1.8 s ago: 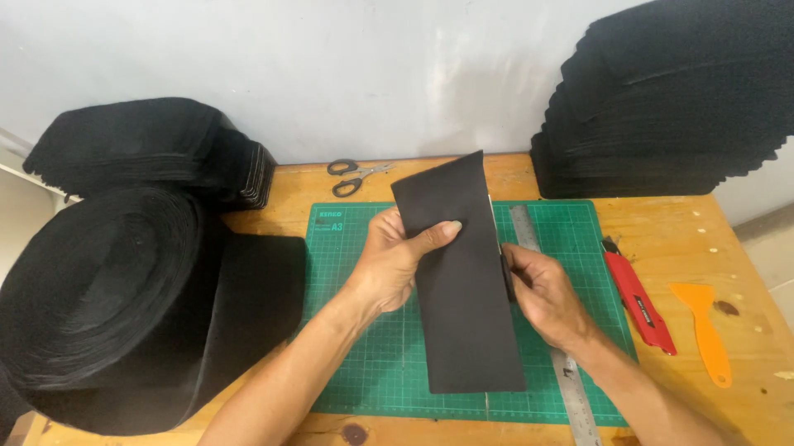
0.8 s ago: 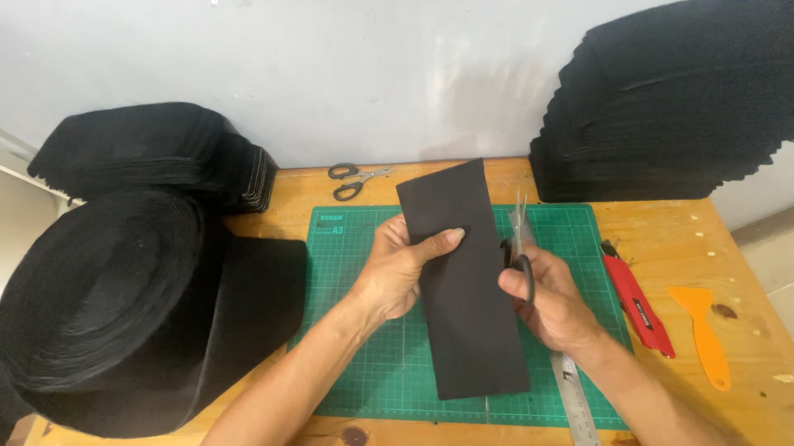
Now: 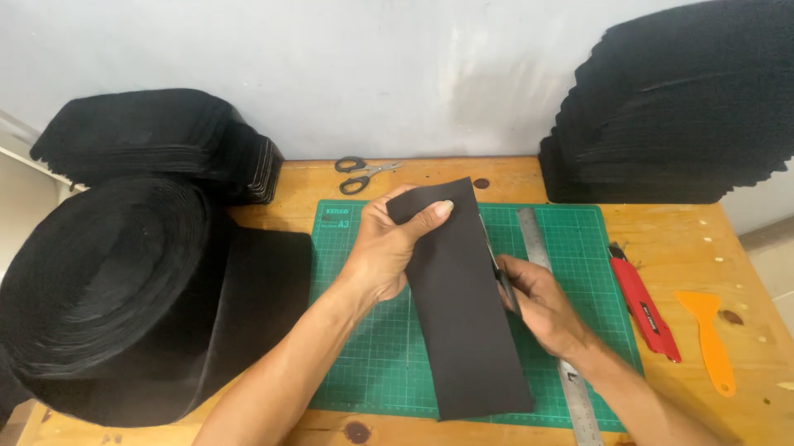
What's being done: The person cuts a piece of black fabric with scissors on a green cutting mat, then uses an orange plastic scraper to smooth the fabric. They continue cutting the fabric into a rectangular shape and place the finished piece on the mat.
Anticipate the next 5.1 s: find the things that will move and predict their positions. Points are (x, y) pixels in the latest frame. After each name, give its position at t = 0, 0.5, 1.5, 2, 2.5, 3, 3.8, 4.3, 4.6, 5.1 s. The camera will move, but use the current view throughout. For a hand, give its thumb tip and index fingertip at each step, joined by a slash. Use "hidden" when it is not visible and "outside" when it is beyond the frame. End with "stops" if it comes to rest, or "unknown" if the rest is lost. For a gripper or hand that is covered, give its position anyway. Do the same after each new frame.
rectangular black fabric piece: (462, 302) (469, 303) (467, 318) (460, 294) (449, 284) (469, 250) (418, 152) (415, 170) (419, 159) (423, 169)
black-handled scissors: (496, 264) (501, 258) (504, 249) (497, 264) (502, 253) (553, 224) (538, 234) (501, 258) stops
left hand: (453, 206)/(443, 203) (459, 210)/(450, 207) (472, 230)/(463, 227) (449, 211)/(436, 201) (448, 211)/(422, 173) (413, 228)/(390, 170) (423, 193)/(414, 166) (443, 213)/(412, 153) (448, 221)/(416, 150) (451, 224)/(421, 154)
right hand: (491, 282)/(487, 292) (487, 277)/(491, 296) (494, 271)/(496, 290) (483, 284)/(494, 289) (495, 269)/(491, 278) (528, 248)/(562, 219) (527, 249)/(520, 260) (497, 279)/(496, 291) (495, 284)/(498, 292) (488, 282)/(497, 296)

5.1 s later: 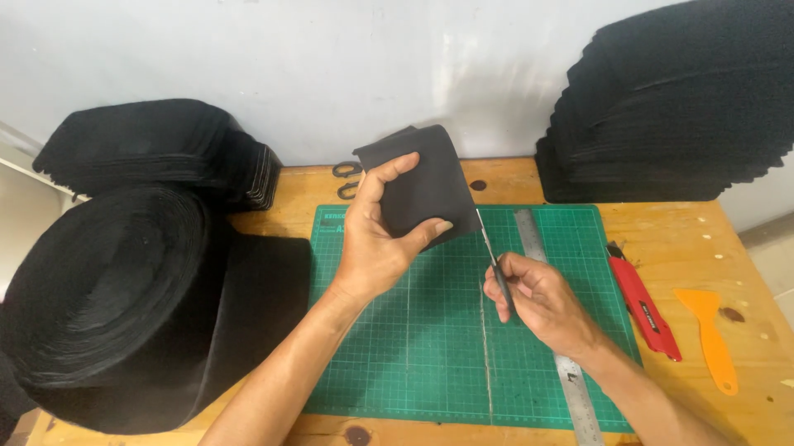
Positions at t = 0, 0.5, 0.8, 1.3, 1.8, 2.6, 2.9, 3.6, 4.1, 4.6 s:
rectangular black fabric piece: (416, 172) (422, 191) (418, 182) (433, 195) (445, 207) (448, 203) (454, 216) (451, 215) (459, 227) (466, 239)
black-handled scissors: (495, 263) (499, 263) (495, 264) (502, 261) (503, 259) (507, 257) (509, 256) (507, 256) (512, 252) (521, 248)
left hand: (445, 226)/(414, 157) (458, 234)/(441, 205) (459, 230)/(442, 191) (474, 248)/(450, 182) (479, 256)/(458, 191) (474, 246)/(452, 186) (473, 246)/(459, 193) (462, 242)/(458, 193) (476, 260)/(464, 191) (475, 258)/(469, 204)
right hand: (485, 283)/(494, 297) (490, 289)/(494, 294) (488, 291)/(494, 294) (490, 289)/(495, 298) (491, 279)/(498, 294) (498, 279)/(501, 287) (501, 273)/(504, 287) (503, 279)/(504, 289) (502, 273)/(505, 285) (507, 264)/(505, 281)

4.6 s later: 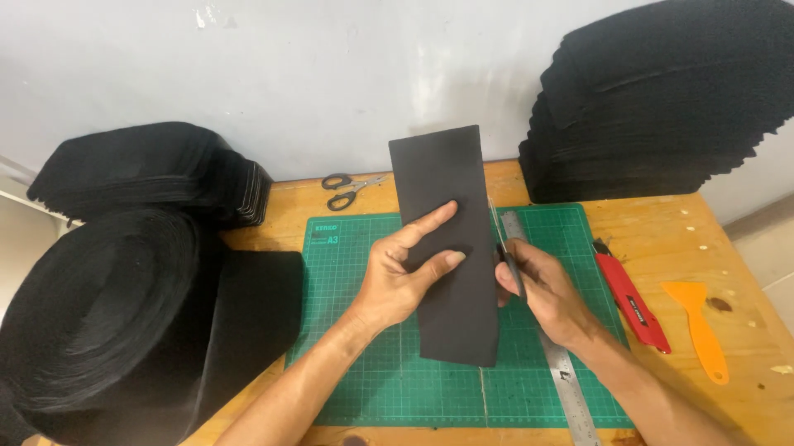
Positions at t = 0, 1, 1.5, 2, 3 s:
rectangular black fabric piece: (449, 243) (442, 278) (453, 289) (463, 302) (474, 310)
black-handled scissors: (505, 249) (516, 238) (494, 266) (549, 229) (559, 214)
left hand: (459, 262)/(450, 209) (440, 235)/(430, 200) (448, 244)/(442, 209) (465, 267)/(466, 229) (475, 273)/(473, 240)
right hand: (492, 266)/(492, 282) (505, 266)/(494, 271) (481, 280)/(484, 290) (513, 257)/(515, 235) (526, 239)/(549, 225)

